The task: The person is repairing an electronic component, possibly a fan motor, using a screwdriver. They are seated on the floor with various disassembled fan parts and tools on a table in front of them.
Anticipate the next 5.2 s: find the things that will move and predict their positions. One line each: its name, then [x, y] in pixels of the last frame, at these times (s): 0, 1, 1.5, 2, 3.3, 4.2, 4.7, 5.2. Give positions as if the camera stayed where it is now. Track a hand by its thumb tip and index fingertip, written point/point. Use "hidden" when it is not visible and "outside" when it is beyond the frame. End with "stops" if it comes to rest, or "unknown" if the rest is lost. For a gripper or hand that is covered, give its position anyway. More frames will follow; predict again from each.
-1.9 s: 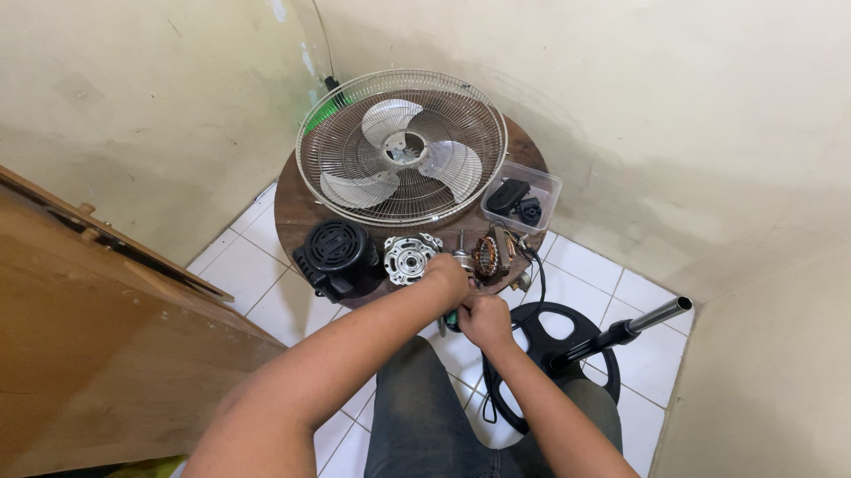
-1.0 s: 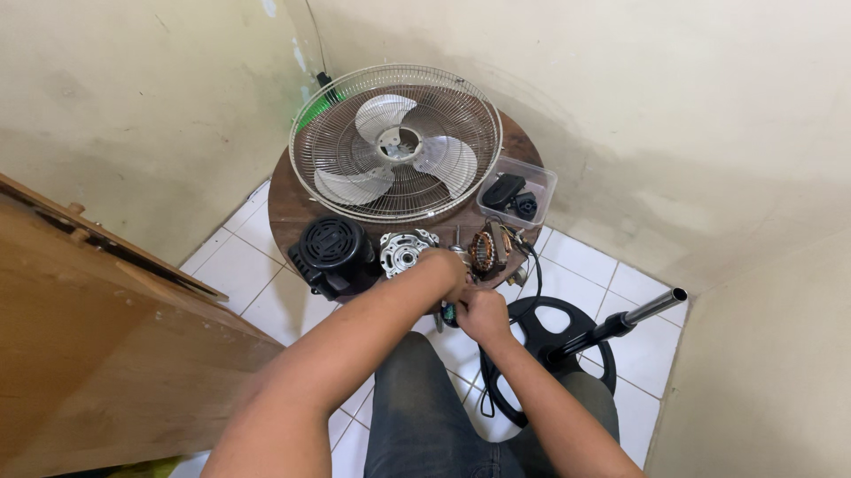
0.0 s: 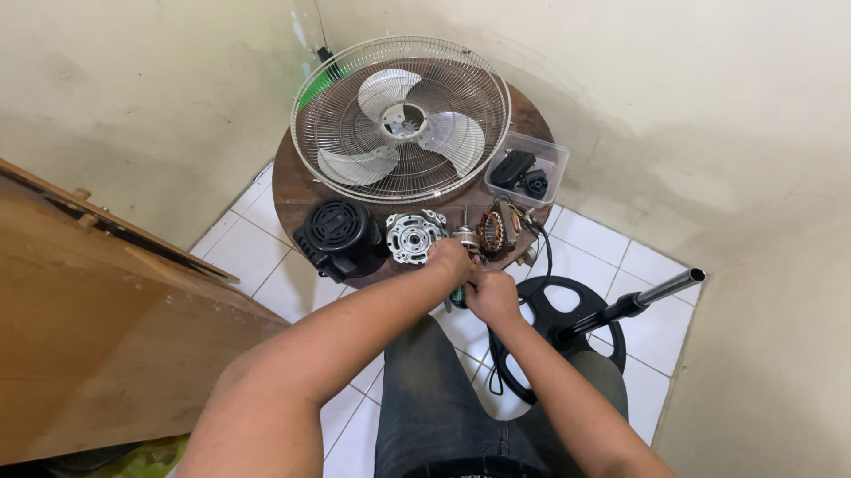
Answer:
black housing with green circuit board: [459, 295] [459, 289] [465, 286] [465, 285] [521, 289] [638, 307] [660, 315] [671, 330]
black-handled screwdriver: hidden [439, 269] [439, 285] [444, 289] [494, 291] [593, 304] [614, 306] [619, 314]
left hand: [453, 280]/[451, 273] [446, 277]/[431, 277] [459, 286]/[452, 289] [459, 288]/[461, 299] [511, 295]/[514, 298] [619, 313]/[624, 298] [637, 322]/[638, 305] [643, 330]/[646, 320]
right hand: [468, 285]/[464, 278] [463, 282]/[460, 273] [464, 279]/[465, 266] [462, 281]/[467, 262] [517, 292]/[545, 258] [687, 318]/[685, 306] [699, 320]/[678, 309] [696, 336]/[714, 290]

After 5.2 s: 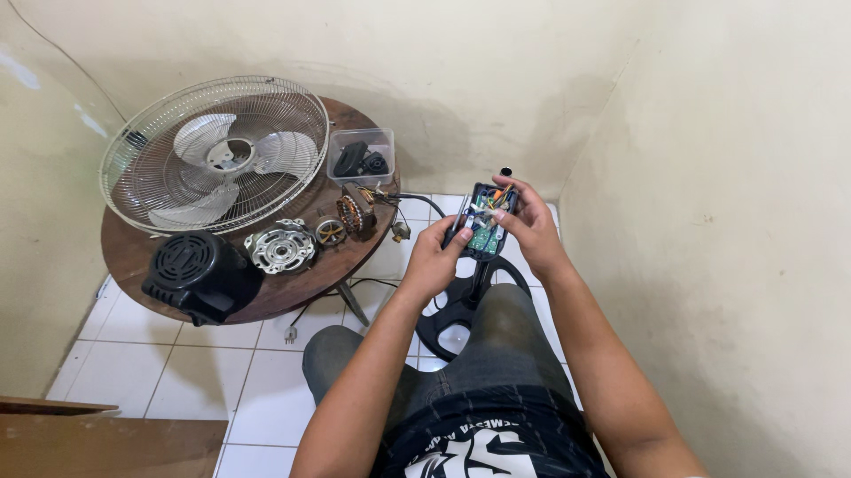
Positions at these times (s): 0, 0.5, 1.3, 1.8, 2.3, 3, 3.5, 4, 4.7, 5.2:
black housing with green circuit board: [487, 220] [493, 208] [500, 190] [504, 193] [500, 186] stops
black-handled screwdriver: [453, 228] [433, 224] [456, 234] [450, 235] [459, 234] [472, 233] [470, 233] [478, 223] [488, 215] [489, 214]
left hand: [471, 231]/[474, 224] [440, 224]/[431, 217] [455, 245]/[458, 225] [451, 243]/[452, 225] [461, 242]/[461, 227] [474, 243]/[474, 225] [472, 242]/[473, 227] [482, 241]/[473, 228] [496, 228]/[483, 217] [494, 223]/[484, 213]
right hand: [495, 213]/[496, 179] [506, 207]/[515, 172] [505, 210]/[514, 178] [503, 214]/[526, 175] [513, 200]/[537, 160] [509, 202]/[534, 166] [508, 202]/[533, 167] [508, 199]/[531, 169] stops

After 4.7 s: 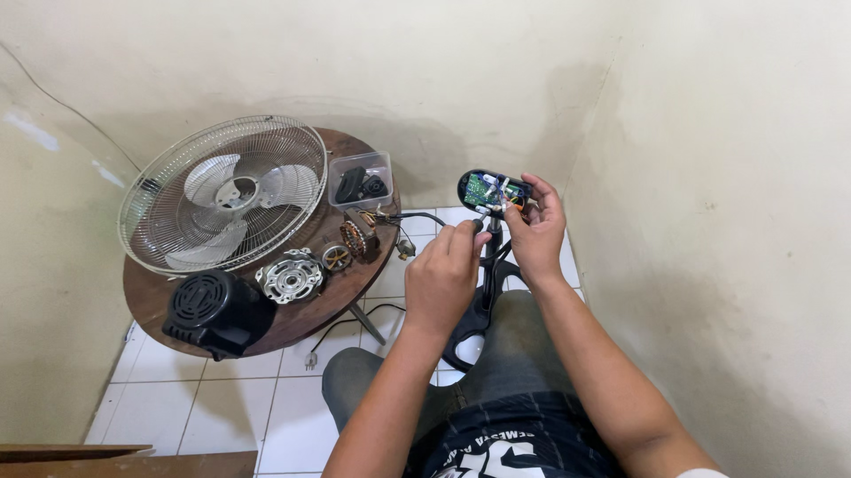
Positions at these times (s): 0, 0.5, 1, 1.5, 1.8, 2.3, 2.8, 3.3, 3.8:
black housing with green circuit board: [496, 194] [493, 193] [493, 192] [493, 193] [492, 191] [486, 197] [482, 201] [478, 200] [474, 198]
black-handled screwdriver: [477, 224] [478, 223] [470, 221] [467, 222] [470, 223] [466, 224] [462, 229] [457, 228] [452, 231]
left hand: [486, 235]/[472, 226] [485, 231]/[474, 222] [470, 235]/[460, 202] [466, 234]/[449, 193] [473, 235]/[468, 204] [468, 238]/[466, 207] [465, 242]/[460, 220] [460, 239]/[454, 226] [459, 237]/[451, 229]
right hand: [508, 204]/[525, 175] [504, 204]/[521, 175] [502, 205]/[520, 176] [502, 205]/[519, 176] [501, 206]/[518, 178] [497, 208]/[513, 181] [494, 211]/[508, 185] [489, 208]/[499, 179] [481, 212]/[496, 178]

